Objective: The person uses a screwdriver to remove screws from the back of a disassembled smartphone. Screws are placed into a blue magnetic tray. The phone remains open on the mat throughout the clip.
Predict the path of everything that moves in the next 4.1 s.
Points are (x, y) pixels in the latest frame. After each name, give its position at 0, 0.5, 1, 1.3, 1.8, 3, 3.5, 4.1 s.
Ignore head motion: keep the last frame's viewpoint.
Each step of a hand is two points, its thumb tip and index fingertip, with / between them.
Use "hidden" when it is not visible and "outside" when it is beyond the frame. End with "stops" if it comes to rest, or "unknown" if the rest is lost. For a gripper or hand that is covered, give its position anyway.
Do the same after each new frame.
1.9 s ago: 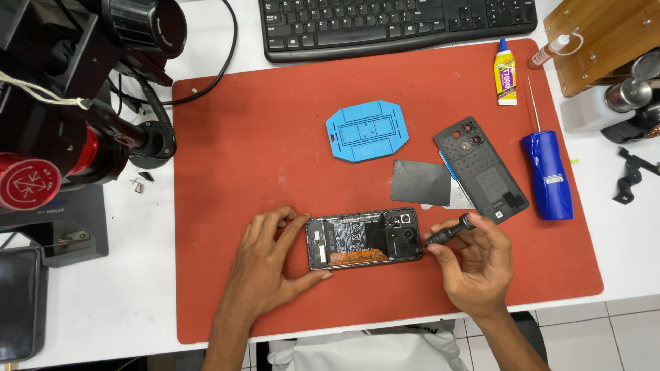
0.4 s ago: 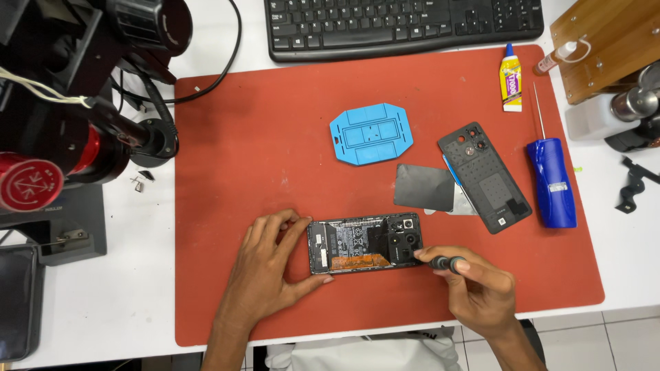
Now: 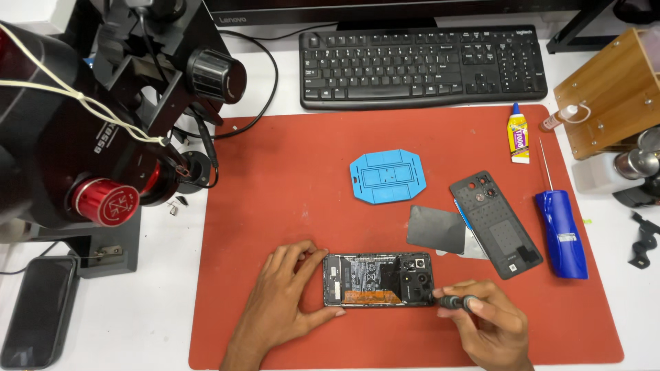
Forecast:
right hand: (447, 308)/(474, 306) (440, 309)/(469, 299) (455, 308)/(458, 310) (430, 323)/(462, 297) (435, 318)/(465, 297) (439, 311)/(472, 293) (446, 307)/(467, 292) (435, 314)/(471, 294)

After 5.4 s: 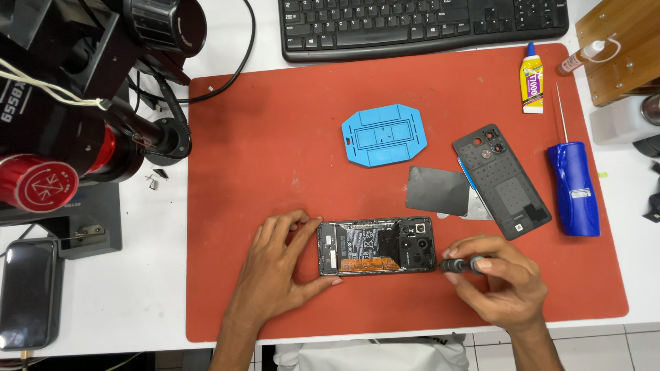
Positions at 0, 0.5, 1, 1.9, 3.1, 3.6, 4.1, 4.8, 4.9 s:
right hand: (448, 276)/(480, 264) (453, 276)/(485, 255) (455, 272)/(487, 249) (450, 286)/(475, 272) (462, 268)/(490, 251) (464, 266)/(491, 252) (453, 274)/(489, 257) (451, 273)/(482, 263) (452, 274)/(480, 262)

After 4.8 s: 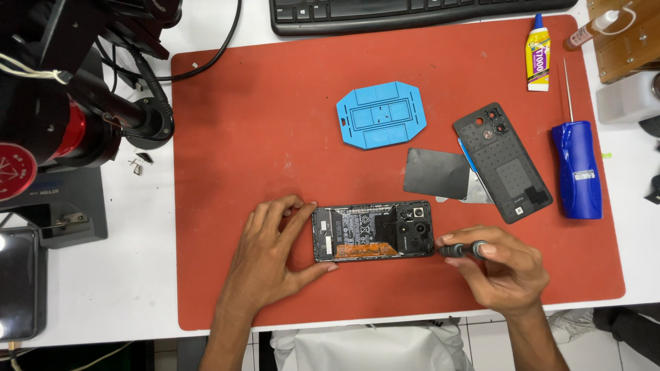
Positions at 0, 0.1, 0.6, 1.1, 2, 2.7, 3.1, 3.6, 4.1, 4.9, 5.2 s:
dark precision screwdriver: (459, 249) (457, 250) (457, 249) (476, 243) (465, 238) (469, 239) (473, 238) (470, 243) (462, 253) stops
right hand: (449, 259)/(482, 249) (450, 260)/(480, 248) (440, 263)/(478, 248) (461, 255)/(510, 235) (452, 251)/(499, 230) (455, 248)/(500, 231) (456, 247)/(506, 236) (455, 251)/(501, 240) (463, 262)/(491, 257) (442, 264)/(487, 257) (448, 261)/(490, 254)

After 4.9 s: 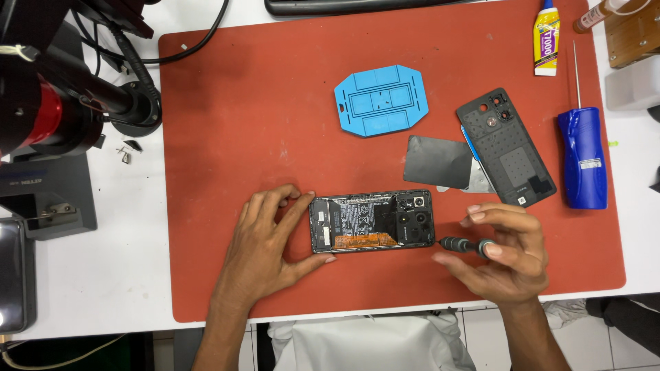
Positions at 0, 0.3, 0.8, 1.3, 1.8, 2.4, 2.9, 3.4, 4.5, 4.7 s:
dark precision screwdriver: (461, 244) (463, 242) (471, 237) (473, 234) (476, 234) (493, 228) (456, 260) (440, 264) (457, 250) (455, 249)
right hand: (443, 255)/(490, 249) (449, 252)/(494, 246) (452, 245)/(507, 231) (452, 243)/(510, 231) (455, 242)/(516, 232) (482, 244)/(472, 234) (456, 249)/(439, 242) (446, 254)/(442, 246) (455, 250)/(438, 241) (450, 252)/(438, 242)

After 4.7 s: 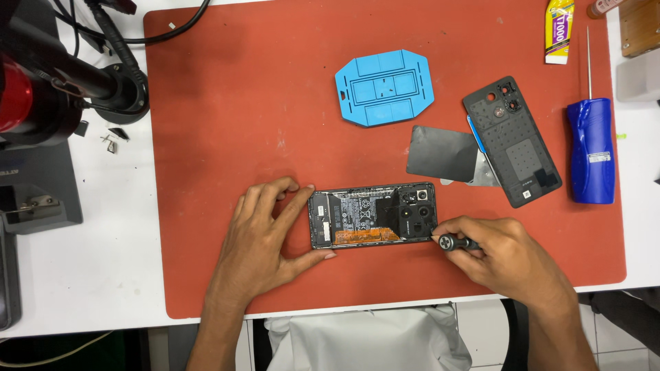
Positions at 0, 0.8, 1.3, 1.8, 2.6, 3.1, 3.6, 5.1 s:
dark precision screwdriver: (459, 243) (443, 248) (443, 251) (469, 213) (406, 74) (413, 73) (462, 107) (467, 225)
right hand: (453, 246)/(441, 235) (457, 250)/(445, 235) (461, 249)/(449, 239) (464, 217)/(448, 209) (397, 78)/(408, 88) (395, 77)/(415, 95) (465, 103)/(437, 92) (443, 231)/(503, 221)

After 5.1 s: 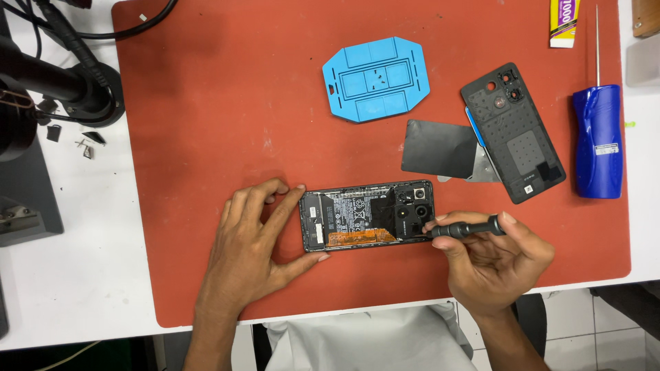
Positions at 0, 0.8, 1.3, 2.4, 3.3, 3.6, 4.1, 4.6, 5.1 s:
dark precision screwdriver: (464, 229) (442, 252) (437, 254) (437, 250) (437, 247) (434, 248) (433, 247) (436, 244) (439, 245)
right hand: (440, 234)/(503, 226) (405, 255)/(470, 269) (445, 255)/(458, 264) (418, 267)/(455, 253) (417, 259)/(455, 254) (424, 265)/(451, 253) (413, 269)/(447, 256) (428, 250)/(455, 250) (435, 248)/(456, 248)

